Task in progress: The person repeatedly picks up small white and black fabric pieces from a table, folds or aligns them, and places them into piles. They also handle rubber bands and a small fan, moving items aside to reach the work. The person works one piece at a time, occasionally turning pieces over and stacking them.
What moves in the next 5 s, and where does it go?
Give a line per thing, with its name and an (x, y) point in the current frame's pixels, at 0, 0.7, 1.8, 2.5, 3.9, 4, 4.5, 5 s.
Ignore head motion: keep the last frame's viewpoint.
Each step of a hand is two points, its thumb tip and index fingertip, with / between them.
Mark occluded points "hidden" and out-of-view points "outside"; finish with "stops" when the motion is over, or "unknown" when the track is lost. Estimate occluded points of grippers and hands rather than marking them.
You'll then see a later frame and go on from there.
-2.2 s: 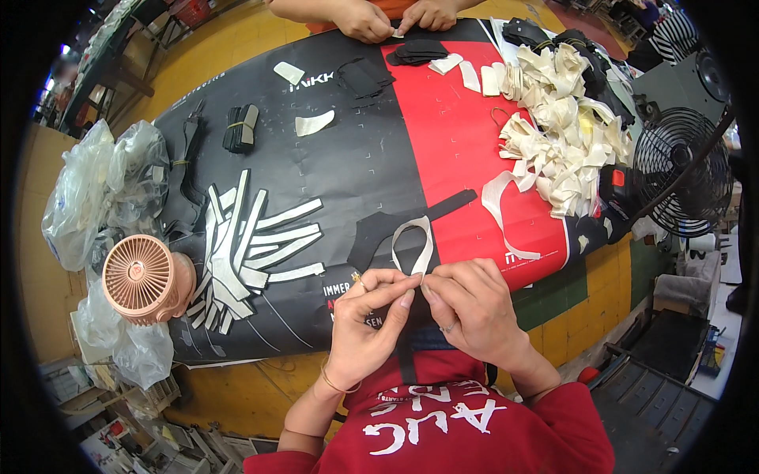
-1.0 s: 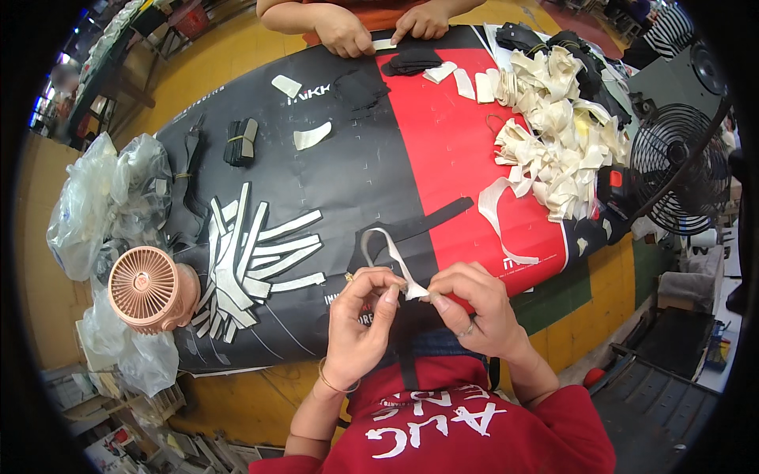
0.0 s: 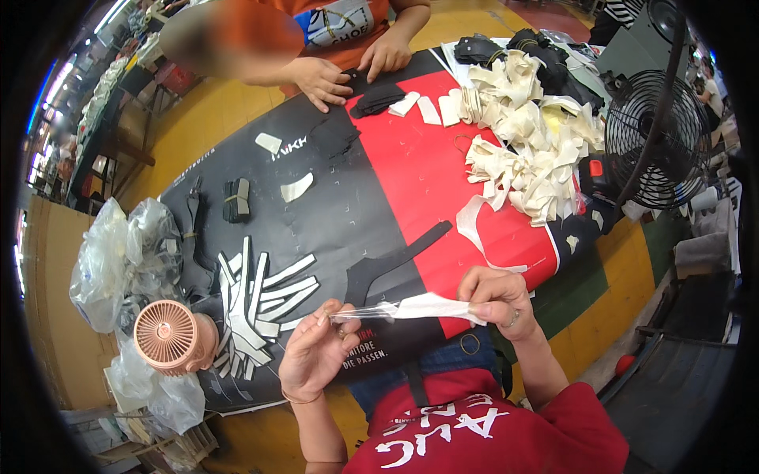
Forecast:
white curved fabric strip: (429, 307) (574, 268) (449, 286) (400, 303) (369, 273) stops
left hand: (316, 315)/(331, 306) (354, 170)/(360, 158) (427, 292)/(429, 286) (370, 329)/(358, 313) (373, 330)/(357, 307) stops
right hand: (476, 308)/(476, 317) (591, 283)/(577, 288) (455, 279)/(451, 264) (388, 310)/(393, 300) (362, 280)/(372, 272) (366, 279)/(375, 272) (366, 280)/(374, 271) (370, 266)/(375, 247)

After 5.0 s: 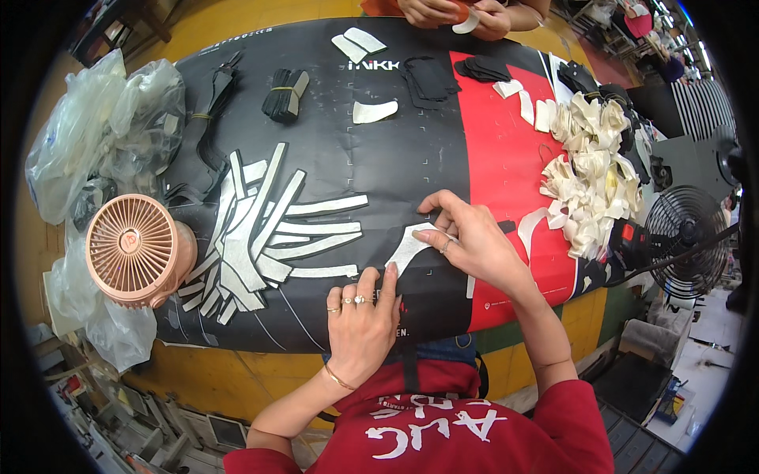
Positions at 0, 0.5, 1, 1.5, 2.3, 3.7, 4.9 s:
white curved fabric strip: (415, 237) (418, 235) (440, 245) (443, 245) (423, 241) (256, 242) hidden
black curved fabric piece: (414, 228) (414, 228) (414, 228) (414, 228) (414, 228) (264, 241) hidden
left hand: (390, 301)/(390, 267) (403, 297)/(396, 253) (438, 297)/(419, 236) (434, 296)/(425, 241) unknown
right hand: (420, 232)/(429, 213) (420, 230)/(430, 201) (471, 240)/(477, 205) (471, 238)/(482, 206) (498, 230)/(510, 210) (331, 280)/(324, 262) (287, 239)/(285, 207)

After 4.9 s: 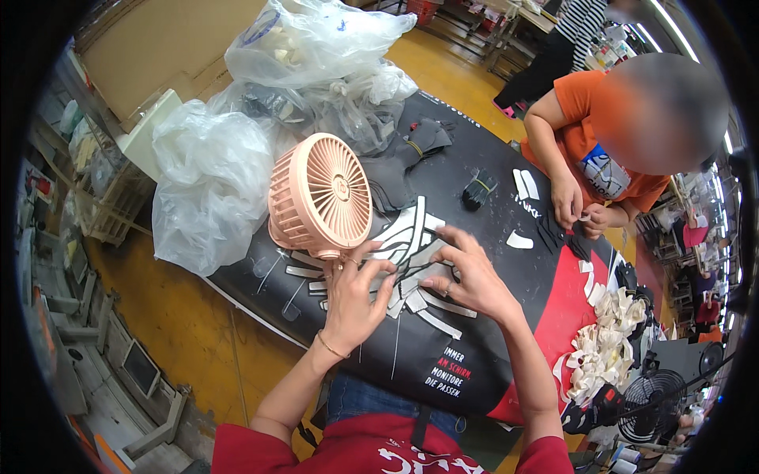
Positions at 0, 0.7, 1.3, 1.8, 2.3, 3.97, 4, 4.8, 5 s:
stack of black-and-white fabric pieces: (417, 282) (456, 348) (454, 339) (435, 328) (426, 336) (441, 344) (443, 344) (511, 315) (515, 302)
stack of black-and-white fabric pieces: (395, 249) (395, 249) (395, 249) (395, 249) (395, 249) (395, 249) (395, 249) (395, 264) (394, 280)
left hand: (389, 282)/(387, 272) (452, 365)/(442, 319) (415, 327)/(428, 314) (373, 282)/(372, 264) (390, 341)/(391, 331) (449, 363)/(430, 326) (450, 358)/(432, 323) (397, 306)/(376, 232) (397, 321)/(381, 261)
right hand: (426, 283)/(436, 261) (438, 349)/(431, 324) (452, 342)/(446, 335) (414, 333)/(424, 279) (426, 342)/(424, 324) (443, 362)/(441, 335) (442, 359)/(441, 334) (498, 335)/(517, 311) (498, 292)/(530, 258)

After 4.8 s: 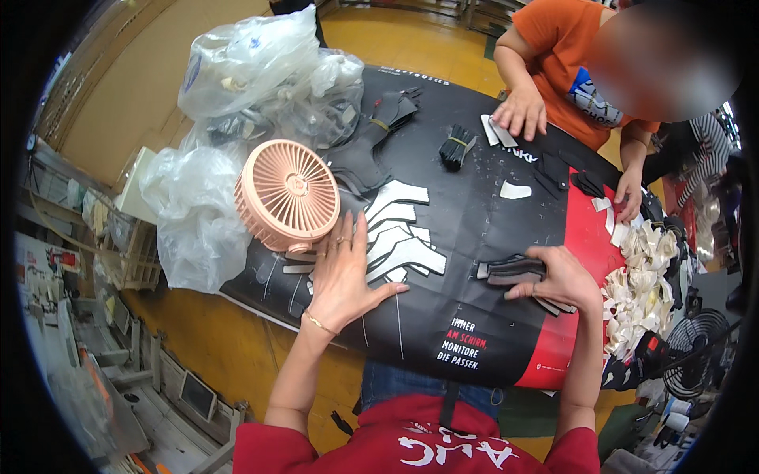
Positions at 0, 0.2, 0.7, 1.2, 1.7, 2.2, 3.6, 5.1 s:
stack of black-and-white fabric pieces: (519, 274) (517, 259) (529, 264) (529, 264) (529, 264) (529, 264) (529, 264) (489, 273)
stack of black-and-white fabric pieces: (387, 243) (389, 259) (394, 286) (398, 285) (390, 294) (399, 284) (436, 299) (400, 242)
left hand: (400, 284)/(361, 216) (402, 300)/(372, 243) (396, 330)/(345, 256) (411, 331)/(389, 268) (405, 340)/(369, 259) (394, 318)/(375, 261) (411, 305)/(415, 284) (409, 232)/(409, 234)
right hand: (511, 297)/(531, 267) (502, 251)/(530, 207) (421, 253)/(432, 238) (421, 302)/(439, 265) (396, 278)/(412, 244) (427, 258)/(432, 243) (462, 315)/(462, 293) (489, 289)/(513, 265)

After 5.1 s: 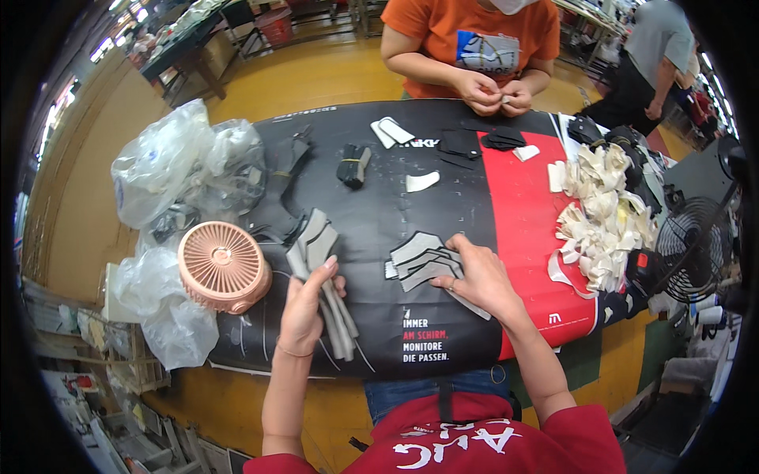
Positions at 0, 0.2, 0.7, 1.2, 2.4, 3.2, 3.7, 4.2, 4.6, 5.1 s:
stack of black-and-white fabric pieces: (432, 265) (427, 264) (418, 272) (425, 268) (442, 271) (445, 286) (445, 292) (456, 298) (432, 291) (424, 319)
stack of black-and-white fabric pieces: (320, 273) (339, 280) (358, 277) (368, 291) (441, 284) (440, 296) (442, 306) (445, 306) (419, 295) (416, 324)
left hand: (330, 261)/(335, 261) (303, 256)/(346, 253) (328, 263)/(343, 258) (339, 283)/(350, 267) (428, 291)/(416, 258) (407, 328)/(427, 276) (425, 322)/(422, 276) (424, 320)/(423, 269) (411, 314)/(396, 252) (432, 336)/(433, 300)
right hand: (436, 281)/(452, 250) (433, 282)/(444, 248) (422, 288)/(433, 254) (428, 303)/(425, 279) (446, 287)/(437, 254) (453, 301)/(456, 270) (457, 310)/(443, 255) (439, 320)/(436, 255) (430, 315)/(438, 286) (433, 322)/(406, 312)

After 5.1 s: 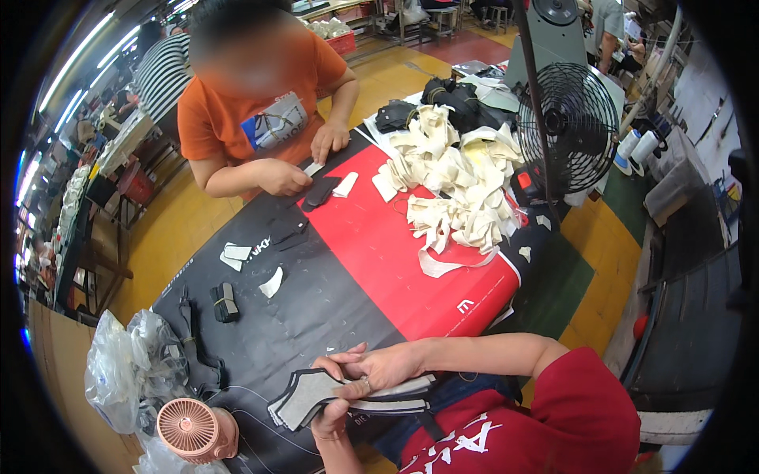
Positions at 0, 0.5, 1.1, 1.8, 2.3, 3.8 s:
stack of black-and-white fabric pieces: (332, 393) (303, 378) (316, 366) (318, 373) (317, 373) (352, 377)
stack of black-and-white fabric pieces: (330, 401) (302, 386) (315, 374) (313, 380) (312, 380) (343, 382)
left hand: (338, 406)/(333, 372) (296, 390)/(312, 354) (334, 369)/(332, 342) (330, 376)/(327, 352) (329, 375)/(325, 351) (377, 389)/(380, 356)
right hand: (333, 395)/(328, 391) (477, 95)/(483, 87) (520, 143)/(521, 135) (512, 132)/(519, 137) (517, 134)/(518, 135) (239, 349)/(239, 340)

